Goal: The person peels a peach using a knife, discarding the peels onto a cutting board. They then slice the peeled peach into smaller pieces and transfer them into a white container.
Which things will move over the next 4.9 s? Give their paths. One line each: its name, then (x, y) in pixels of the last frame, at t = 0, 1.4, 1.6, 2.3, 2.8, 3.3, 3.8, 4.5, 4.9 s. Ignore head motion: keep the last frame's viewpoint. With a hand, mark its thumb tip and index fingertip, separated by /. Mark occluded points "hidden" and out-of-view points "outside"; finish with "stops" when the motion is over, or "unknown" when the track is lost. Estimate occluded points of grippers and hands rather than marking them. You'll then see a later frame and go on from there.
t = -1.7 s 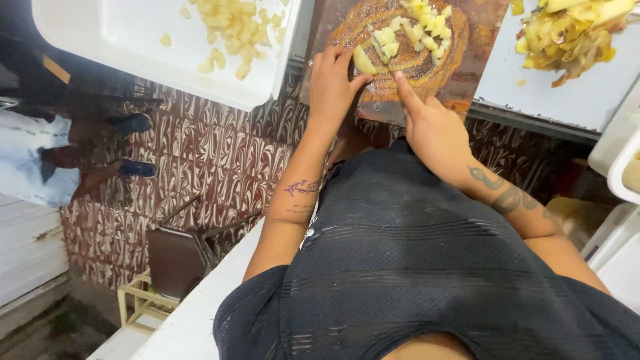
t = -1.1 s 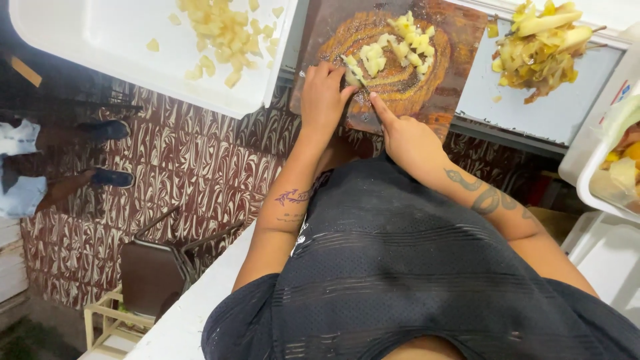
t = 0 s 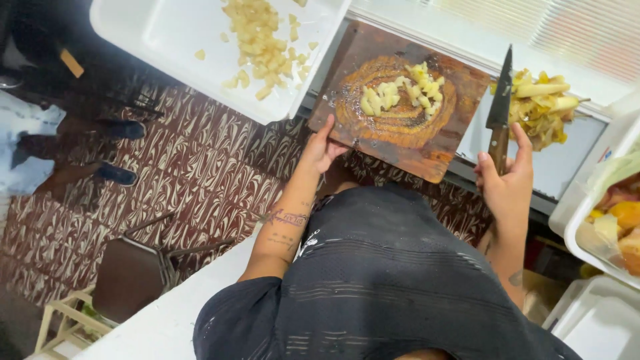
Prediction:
wooden cutting board: (400, 98) (165, 56) (134, 62) (84, 49) (77, 39) (196, 31) (397, 127) (384, 100) (385, 95)
knife with wooden handle: (499, 115) (176, 116) (130, 97) (161, 29) outside (419, 67) outside (632, 193) (531, 154)
batch of diced fruit: (403, 92) (206, 39) (146, 40) (256, 32) stops
left hand: (333, 117)/(346, 120) (158, 140)/(170, 132) (124, 143)/(131, 140) (56, 121)/(63, 117) (38, 105)/(41, 99) (116, 89)/(116, 76) (318, 144)/(317, 125) (322, 124)/(331, 120) (296, 124)/(322, 111)
right hand: (485, 154)/(513, 124) (218, 138)/(195, 110) (171, 117)/(150, 95) (187, 70)/(179, 25) (283, 55)/(288, 24) (403, 112)/(422, 109) (589, 261)/(630, 292) (571, 223)/(614, 246) (496, 197)/(543, 202)

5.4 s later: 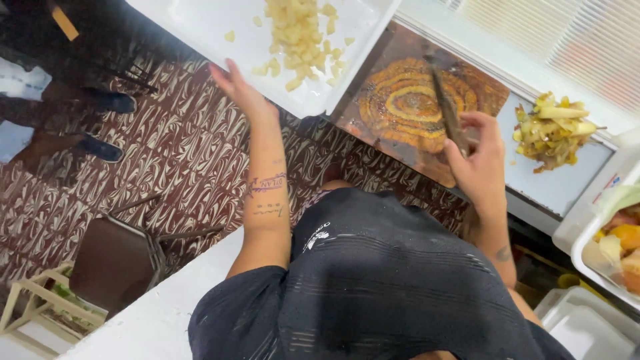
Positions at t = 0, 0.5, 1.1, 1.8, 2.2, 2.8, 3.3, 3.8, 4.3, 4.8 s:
knife with wooden handle: (444, 102) (273, 54) (317, 35) (476, 121) (478, 137) (503, 130) (501, 132) (499, 124) stops
batch of diced fruit: (298, 38) (285, 11) (267, 33) (279, 31) stops
left hand: (226, 61)/(209, 66) (230, 63)/(219, 71) (206, 70)/(209, 63) (280, 77)/(257, 33) (322, 81)/(311, 34) (390, 84)/(387, 49) (487, 144)/(487, 97) (634, 227)/outside (577, 212)/(577, 201) (598, 216)/(617, 209)
right hand: (448, 141)/(460, 119) (289, 66)/(292, 72) (324, 57)/(318, 22) (446, 145)/(490, 145) (453, 165)/(488, 161) (495, 166)/(523, 160) (501, 173)/(529, 175) (593, 314)/(623, 336) (613, 317)/(633, 328) (611, 311)/(628, 320)

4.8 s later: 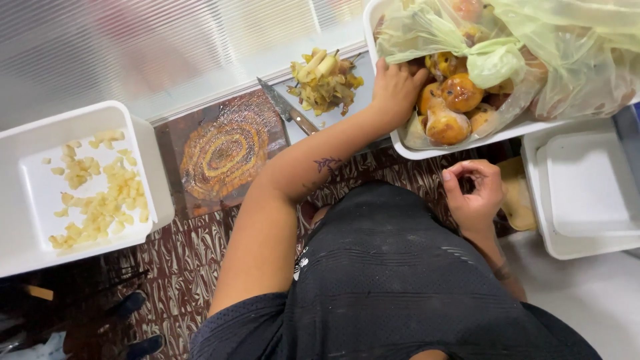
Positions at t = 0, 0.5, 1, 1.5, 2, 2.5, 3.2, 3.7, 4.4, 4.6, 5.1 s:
knife with wooden handle: (287, 108) (287, 108) (287, 108) (292, 115) (283, 118) (257, 144) (295, 124) (196, 163) (175, 176) (173, 176) (180, 176)
red peach: hidden hidden (305, 119) (205, 196) (150, 198) (177, 171) (165, 179) (173, 178) (158, 200) (152, 201) (157, 196)
left hand: (413, 95)/(420, 78) (421, 70)/(434, 56) (311, 142)/(291, 103) (186, 197)/(210, 181) (129, 201)/(151, 179) (154, 173)/(178, 159) (154, 179)/(165, 163) (151, 172)/(169, 160) (139, 190)/(163, 181) (132, 188)/(159, 182) (139, 179)/(159, 177)
right hand: (448, 171)/(464, 166) (453, 164)/(470, 161) (364, 151)/(372, 144) (303, 142)/(301, 117) (289, 148)/(285, 130) (253, 142)/(241, 151) (283, 129)/(287, 110) (175, 203)/(190, 180) (166, 217)/(176, 187) (162, 221)/(177, 190) (172, 215)/(186, 184)

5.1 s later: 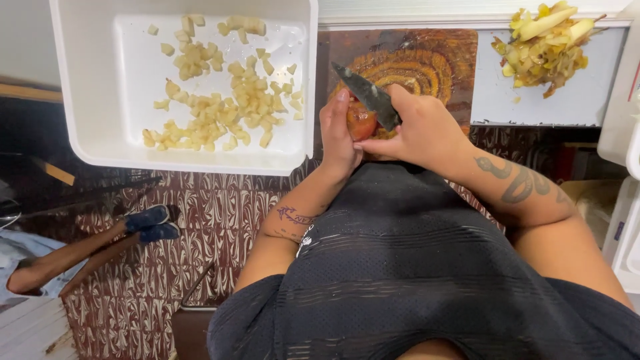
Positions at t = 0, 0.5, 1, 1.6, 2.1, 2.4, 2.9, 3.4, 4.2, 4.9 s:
knife with wooden handle: (376, 101) (374, 92) (391, 83) (488, 36) (528, 20) (538, 9) (527, 14) (533, 21) (620, 29) (592, 52)
red peach: (360, 120) (364, 104) (386, 80) (458, 55) (503, 27) (518, 14) (517, 9) (505, 12) (492, 24) (504, 55)
strip of red peach peel: hidden hidden (390, 83) (486, 43) (538, 6) outside (540, 8) (543, 18) (587, 24) (632, 30)
left hand: (347, 92)/(370, 96) (346, 71)/(373, 77) (367, 51)/(397, 64) (457, 32)/(467, 30) (498, 5)/(512, 11) outside (505, 0)/outside (495, 4)/outside (483, 11)/(482, 8) (509, 49)/(493, 26)
right hand: (359, 148)/(394, 115) (362, 131)/(394, 95) (380, 112)/(420, 87) (455, 72)/(471, 53) (508, 48)/(512, 41) (523, 33)/(529, 39) (522, 30)/(529, 49) (527, 36)/(533, 58) outside/(595, 39) (579, 63)/(567, 65)

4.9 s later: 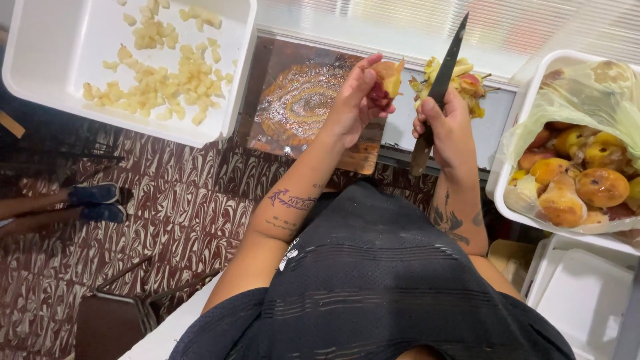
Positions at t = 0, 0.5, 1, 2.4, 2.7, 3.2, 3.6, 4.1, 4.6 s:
knife with wooden handle: (438, 92) (399, 94) (371, 100) (373, 81) (373, 83) (365, 85) (363, 86) (366, 92) (392, 83)
red peach: (383, 83) (357, 100) (347, 118) (354, 103) (358, 102) (356, 96) (356, 90) (364, 91) (367, 98)
strip of orange-brown peach peel: hidden hidden hidden hidden hidden hidden (364, 89) (368, 88) (392, 80)
left hand: (374, 74)/(384, 61) (343, 71)/(372, 85) (343, 112)/(374, 101) (357, 103)/(369, 92) (364, 96)/(379, 85) (356, 86)/(366, 84) (334, 84)/(356, 69) (349, 82)/(365, 76) (358, 86)/(367, 77)
right hand: (424, 96)/(428, 101) (351, 129)/(389, 102) (339, 147)/(382, 111) (338, 128)/(380, 96) (341, 126)/(370, 89) (343, 123)/(383, 111) (350, 111)/(380, 113) (361, 110)/(383, 114) (365, 110)/(371, 104)

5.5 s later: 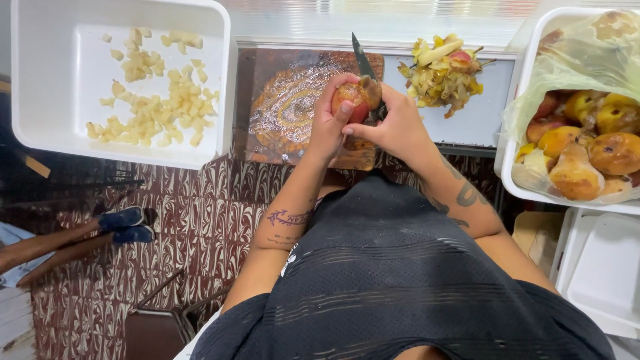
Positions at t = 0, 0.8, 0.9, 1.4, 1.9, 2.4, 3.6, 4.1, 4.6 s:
knife with wooden handle: (369, 80) (359, 85) (357, 85) (375, 80) (454, 44) (498, 41) (368, 95) (363, 97) (357, 97)
red peach: (350, 102) (346, 91) (345, 90) (344, 80) (337, 81) (350, 88) (347, 104) stops
strip of orange-brown peach peel: (371, 92) (366, 86) (364, 87) (377, 85) (454, 44) (458, 52) (456, 57) stops
left hand: (348, 100)/(357, 81) (345, 93)/(348, 69) (339, 91)/(348, 68) (332, 77)/(339, 58) (314, 68)/(336, 60) (335, 68)/(360, 68) (317, 90)/(347, 79) (321, 90)/(344, 85) (319, 94)/(339, 83)
right hand: (340, 130)/(363, 107) (342, 112)/(367, 100) (347, 107)/(367, 102) (361, 96)/(358, 96) (427, 60)/(444, 66) (464, 44)/(495, 61) (339, 126)/(379, 117) (340, 129)/(367, 107) (346, 123)/(367, 111)

